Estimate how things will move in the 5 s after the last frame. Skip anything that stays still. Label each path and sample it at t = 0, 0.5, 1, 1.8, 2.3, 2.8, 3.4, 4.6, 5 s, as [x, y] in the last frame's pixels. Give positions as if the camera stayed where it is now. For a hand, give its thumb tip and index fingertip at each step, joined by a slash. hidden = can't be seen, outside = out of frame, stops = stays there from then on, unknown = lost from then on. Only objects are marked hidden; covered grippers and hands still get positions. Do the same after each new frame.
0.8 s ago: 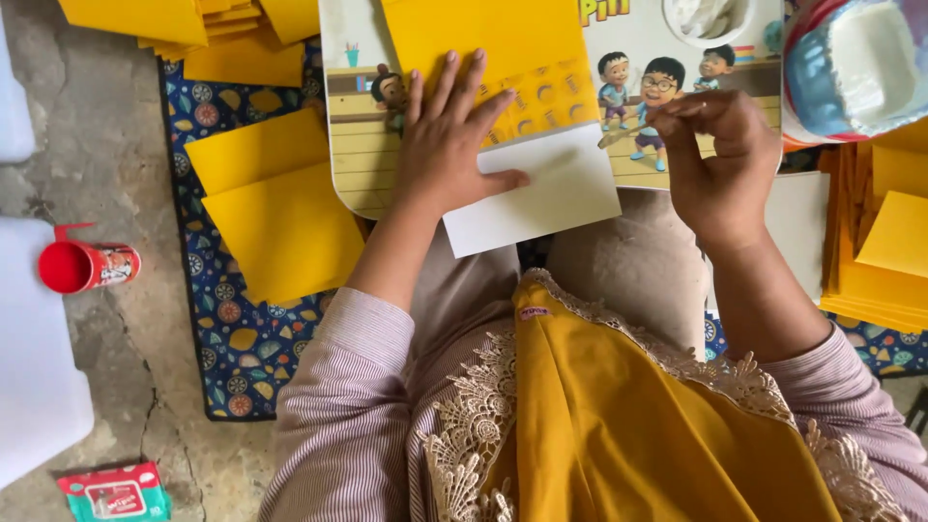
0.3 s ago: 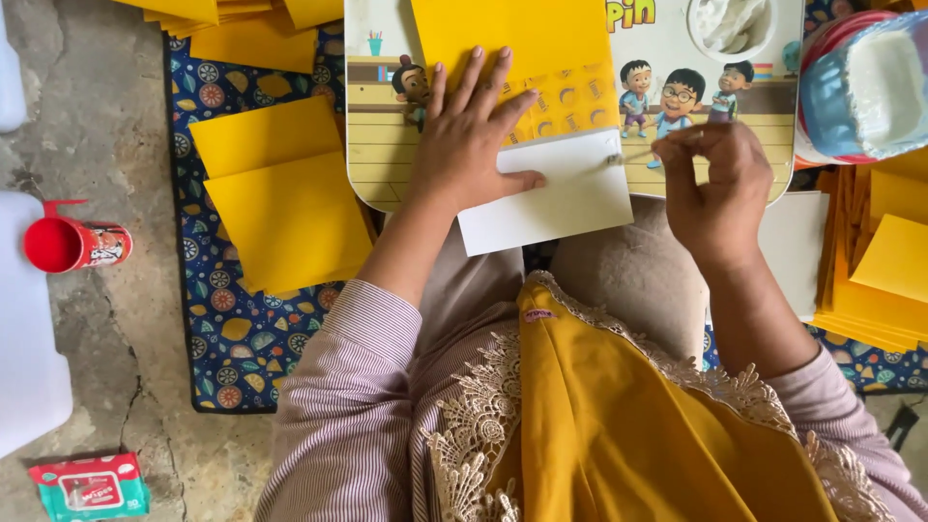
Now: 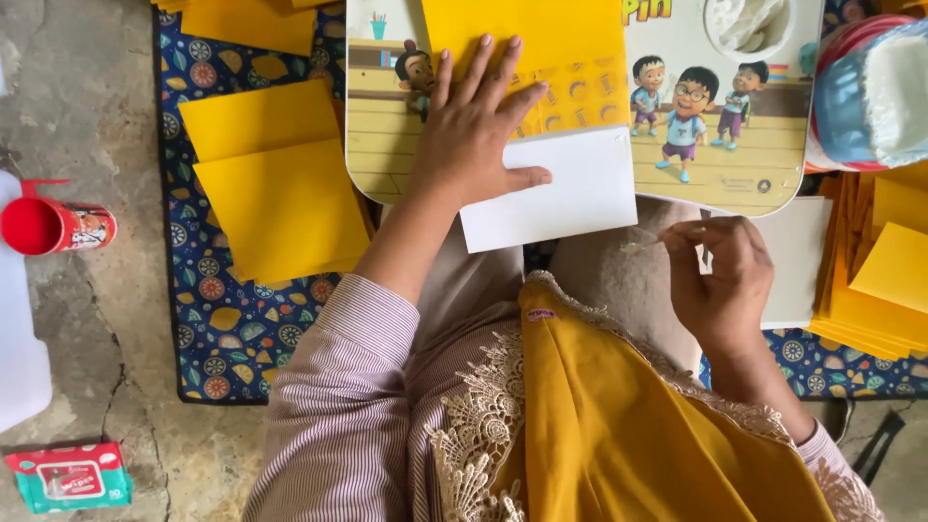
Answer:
thin glue applicator stick: [670, 239] [656, 148] [664, 197] [662, 168] [652, 178] [685, 126] [653, 131] [663, 176] outside
left hand: [551, 175]/[544, 80] [551, 173]/[541, 79] [552, 168]/[542, 77] [552, 165]/[541, 71] [554, 166]/[540, 72] [555, 164]/[537, 69] [555, 170]/[541, 73] [548, 148]/[537, 70] [426, 35]/outside
right hand: [674, 231]/[689, 232] [677, 159]/[686, 159] [682, 195]/[687, 198] [687, 159]/[704, 163] [678, 176]/[687, 174] [713, 130]/[735, 127] [681, 134]/[689, 132] [689, 180]/[704, 176] outside

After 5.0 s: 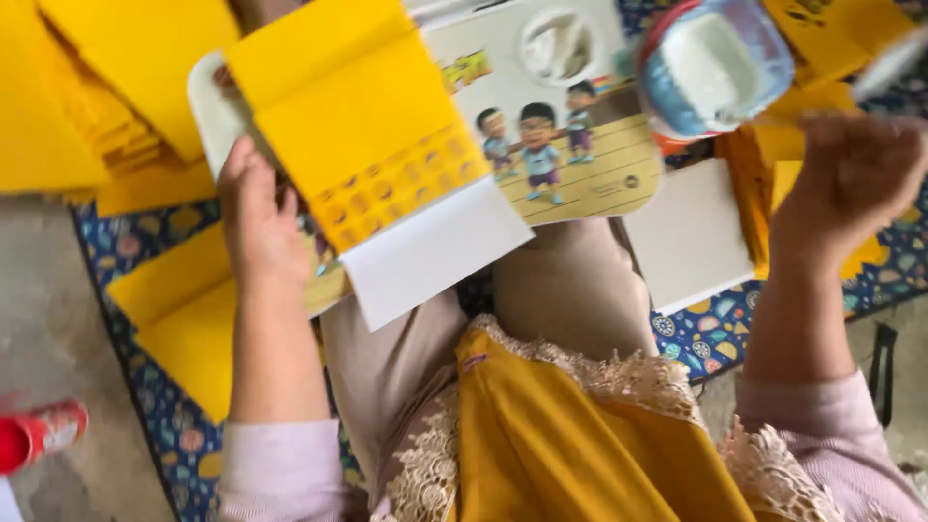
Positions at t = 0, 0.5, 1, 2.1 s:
yellow printed paper with white flap: [371, 154] [393, 157] [347, 136] [399, 145]
thin glue applicator stick: [805, 123] [772, 91] [780, 91] [693, 99]
left hand: [256, 171]/[255, 138] [239, 135]/[258, 129] [252, 155]/[228, 121] [493, 217]/[491, 165]
right hand: [813, 124]/[844, 134] [789, 77]/[808, 92] [832, 78]/[849, 84] [741, 82]/[739, 92]

